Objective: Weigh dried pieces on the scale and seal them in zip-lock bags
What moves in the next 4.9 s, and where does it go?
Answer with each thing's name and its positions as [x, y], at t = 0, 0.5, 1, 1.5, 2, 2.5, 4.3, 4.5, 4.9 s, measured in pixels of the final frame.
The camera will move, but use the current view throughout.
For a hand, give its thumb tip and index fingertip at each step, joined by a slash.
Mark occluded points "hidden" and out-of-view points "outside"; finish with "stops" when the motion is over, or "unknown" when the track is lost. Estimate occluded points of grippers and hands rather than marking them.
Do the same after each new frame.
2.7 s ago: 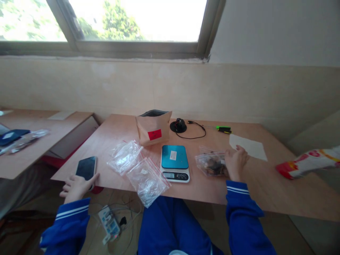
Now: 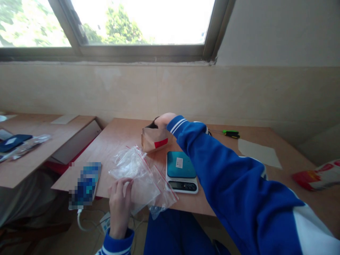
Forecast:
empty clear zip-lock bag: [138, 181] [132, 170] stops
empty clear zip-lock bag: [161, 193] [155, 185] [143, 184] [141, 187] stops
light brown dried piece: hidden hidden [180, 120] [185, 172] [187, 169] [182, 160] [184, 157] stops
left hand: [133, 182]/[133, 181] [163, 206]/[171, 191] [147, 198]/[157, 183] [183, 163]/[183, 169] [184, 162]/[185, 167] [176, 165]/[173, 162] [159, 170]/[159, 170] [158, 170]/[159, 170] [162, 169]/[157, 160]
right hand: [159, 135]/[157, 131] [157, 129]/[155, 127] [176, 124]/[178, 108] [186, 168]/[184, 158] [190, 162]/[187, 163] [185, 153]/[183, 153] [154, 133]/[152, 131] [160, 135]/[155, 133] [161, 134]/[155, 134]

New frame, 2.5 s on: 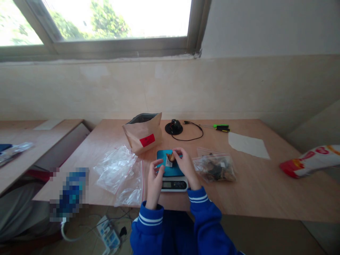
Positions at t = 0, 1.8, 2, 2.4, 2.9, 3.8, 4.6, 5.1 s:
dark dried pieces: hidden hidden hidden [143, 126] [145, 117] [163, 158] [166, 161] [162, 160]
left hand: [163, 165]/[162, 162] [146, 172]/[147, 171] [145, 171]/[147, 171] [149, 170]/[144, 161] [152, 164]/[144, 153] [159, 171]/[158, 161] [158, 172]/[159, 164] [153, 171]/[155, 168]
right hand: [174, 152]/[173, 152] [141, 132]/[139, 131] [147, 135]/[142, 133] [146, 134]/[141, 134] [149, 121]/[141, 117] [168, 163]/[159, 153] [176, 160]/[174, 160] [161, 163]/[162, 158]

